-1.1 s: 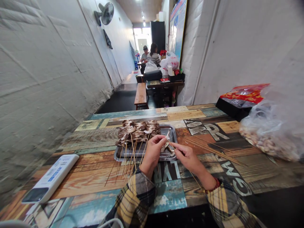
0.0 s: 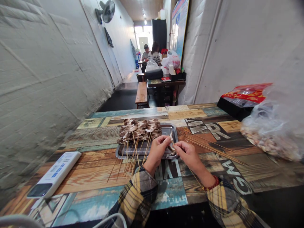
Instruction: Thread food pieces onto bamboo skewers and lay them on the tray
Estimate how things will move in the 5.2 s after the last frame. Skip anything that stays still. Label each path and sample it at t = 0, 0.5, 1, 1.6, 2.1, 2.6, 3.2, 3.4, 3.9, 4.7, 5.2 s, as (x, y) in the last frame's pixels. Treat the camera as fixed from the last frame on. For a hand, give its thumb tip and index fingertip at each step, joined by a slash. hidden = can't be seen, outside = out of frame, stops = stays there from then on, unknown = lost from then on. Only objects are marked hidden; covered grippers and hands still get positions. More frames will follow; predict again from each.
bamboo skewer: (188, 165) (189, 164) (193, 165) (193, 166) (190, 164) (184, 165) (184, 165) (185, 165) (185, 164) (186, 165) (185, 159)
oyster mushroom piece: (171, 137) (174, 138) (180, 133) (178, 134) (176, 137) (170, 143) (170, 144) (170, 144) (170, 143) (170, 143) (172, 140)
oyster mushroom piece: hidden hidden (169, 143) (168, 142) (164, 136) (165, 136) (166, 136) (166, 136) (166, 137) (169, 139) (171, 138)
left hand: (172, 138)/(172, 143) (171, 137)/(172, 139) (167, 143)/(167, 143) (167, 144)/(168, 146) (166, 137)/(165, 139) (164, 136)/(162, 134) (165, 136)/(163, 136) (166, 137)/(163, 136) (167, 138)/(163, 133) (170, 137)/(169, 143) (174, 138)/(172, 143)
right hand: (174, 146)/(173, 149) (176, 143)/(176, 147) (181, 139)/(180, 142) (180, 139)/(179, 144) (178, 142)/(176, 145) (173, 148)/(172, 152) (173, 148)/(171, 152) (173, 148)/(172, 151) (173, 148)/(172, 152) (172, 147)/(172, 151) (174, 144)/(172, 148)

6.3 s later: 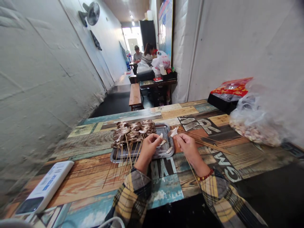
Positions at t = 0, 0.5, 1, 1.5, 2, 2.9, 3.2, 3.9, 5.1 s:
bamboo skewer: (187, 160) (180, 163) (180, 163) (180, 164) (179, 163) stops
oyster mushroom piece: (174, 133) (165, 144) stops
oyster mushroom piece: (173, 130) (164, 142) stops
left hand: (163, 138)/(162, 140) (158, 135)/(158, 136) (158, 135)/(157, 137) (159, 137)/(157, 137) (157, 135)/(157, 134) (158, 136)/(156, 136) (159, 136)/(157, 136) (160, 137)/(159, 138) (162, 138)/(162, 141)
right hand: (176, 136)/(174, 140) (167, 148)/(167, 152) (166, 149)/(167, 153) (166, 149)/(166, 153) (166, 148)/(166, 152) stops

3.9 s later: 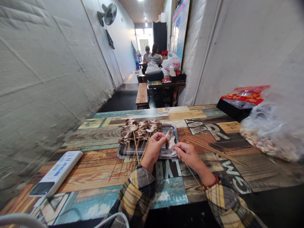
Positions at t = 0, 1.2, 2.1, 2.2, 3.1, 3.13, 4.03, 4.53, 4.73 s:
bamboo skewer: (186, 165) (186, 163) (192, 163) (192, 164) (188, 163) (188, 163) (192, 162) stops
oyster mushroom piece: (172, 144) (172, 144) (180, 136) (180, 136) (175, 140) (175, 140) (181, 136) (184, 134) (183, 135)
oyster mushroom piece: (171, 141) (171, 141) (180, 133) (179, 134) (174, 137) (174, 137) (180, 134) stops
oyster mushroom piece: (168, 135) (170, 137) (180, 131) (179, 131) (173, 135) (173, 135) (180, 131) stops
left hand: (168, 137)/(166, 138) (170, 138)/(169, 142) (166, 141)/(170, 140) (167, 142)/(170, 143) (168, 137)/(166, 135) (168, 137)/(165, 135) (164, 136)/(163, 132) (171, 138)/(174, 131) (171, 138)/(173, 133)
right hand: (175, 148)/(173, 152) (175, 148)/(174, 152) (182, 139)/(180, 144) (182, 140)/(180, 144) (177, 144)/(176, 148) (177, 144)/(175, 149) (182, 140)/(180, 143) (186, 137)/(183, 140) (184, 138)/(181, 140)

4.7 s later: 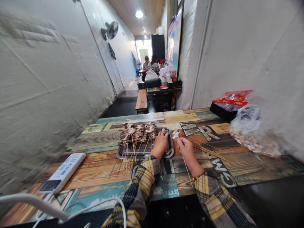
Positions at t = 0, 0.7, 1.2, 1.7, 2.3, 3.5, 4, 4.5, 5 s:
bamboo skewer: (184, 160) (182, 163) (179, 166) (179, 166) (179, 166) (178, 164) (178, 164) (182, 161) (182, 161)
oyster mushroom piece: (176, 136) (170, 139) (166, 146) (165, 146) (165, 146) (164, 147) (164, 146) (173, 138) (172, 138)
oyster mushroom piece: (175, 134) (170, 137) (164, 144) (164, 144) hidden hidden hidden hidden hidden
oyster mushroom piece: (175, 132) (169, 135) (163, 141) (163, 142) (163, 142) (163, 143) (163, 142) (172, 135) (171, 135)
small oyster mushroom piece: (165, 132) (160, 135) (159, 136) (159, 137) (160, 138) (162, 139) (162, 138) (172, 132) (171, 132)
left hand: (166, 140)/(169, 135) (162, 136)/(159, 133) (159, 137)/(158, 135) (159, 136)/(158, 136) (160, 137)/(157, 136) (160, 137)/(161, 141) (161, 138)/(161, 141) (161, 138)/(163, 139) (163, 145)/(165, 147)
right hand: (177, 139)/(175, 141) (172, 143)/(170, 146) (167, 150)/(167, 154) (166, 150)/(166, 154) (167, 150)/(168, 151) (167, 150)/(168, 151) (167, 150)/(167, 153) (175, 143)/(172, 146) (175, 142)/(172, 145)

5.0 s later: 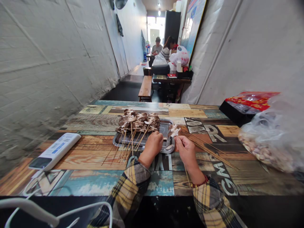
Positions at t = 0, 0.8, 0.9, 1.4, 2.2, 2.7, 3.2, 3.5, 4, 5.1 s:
oyster mushroom piece: (175, 134) (165, 142) (165, 142) (165, 142) (165, 141) (165, 142) (166, 142) (177, 133) (179, 132) (174, 135)
oyster mushroom piece: (174, 129) (164, 137) (163, 137) (164, 137) (164, 137) (164, 137) (165, 137) (176, 130) (179, 128) (174, 130)
oyster mushroom piece: (165, 139) (157, 132) (157, 132) (158, 130) (160, 129) (161, 131) (164, 133) (176, 126) (179, 123) (174, 126)
small oyster mushroom piece: (174, 127) (163, 134) (163, 134) (163, 134) (164, 134) (164, 135) hidden hidden hidden hidden
oyster mushroom piece: (169, 147) (169, 147) (169, 147) (169, 147) (169, 147) (169, 147) (169, 147) (169, 147) (169, 146) (156, 130)
left hand: (163, 139)/(164, 141) (158, 128)/(158, 129) (158, 128)/(159, 129) (159, 129)/(159, 131) (160, 130)/(160, 132) (162, 131)/(161, 134) (164, 133)/(162, 137) (163, 131)/(164, 130) (171, 145)/(170, 147) (157, 127)/(157, 128)
right hand: (177, 138)/(174, 141) (168, 146)/(167, 150) (168, 146)/(167, 150) (168, 146)/(167, 150) (168, 146)/(167, 150) (168, 146)/(167, 150) (169, 145)/(169, 150) (178, 139)/(176, 142) (181, 136)/(178, 139) (176, 140)/(173, 144)

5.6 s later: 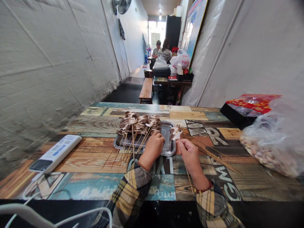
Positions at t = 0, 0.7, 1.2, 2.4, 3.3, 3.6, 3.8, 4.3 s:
bamboo skewer: (185, 163) (183, 167) (181, 167) stops
oyster mushroom piece: (177, 136) (171, 142) (168, 145) stops
oyster mushroom piece: (176, 132) (169, 139) (167, 141) stops
oyster mushroom piece: (176, 128) (168, 134) (166, 136) stops
left hand: (163, 142)/(167, 144) (162, 132)/(160, 130) (160, 130)/(160, 130) (161, 131)/(159, 132) (161, 132)/(160, 132) (162, 132)/(160, 133) stops
right hand: (178, 141)/(176, 145) (173, 147)/(171, 151) (170, 150)/(169, 154) stops

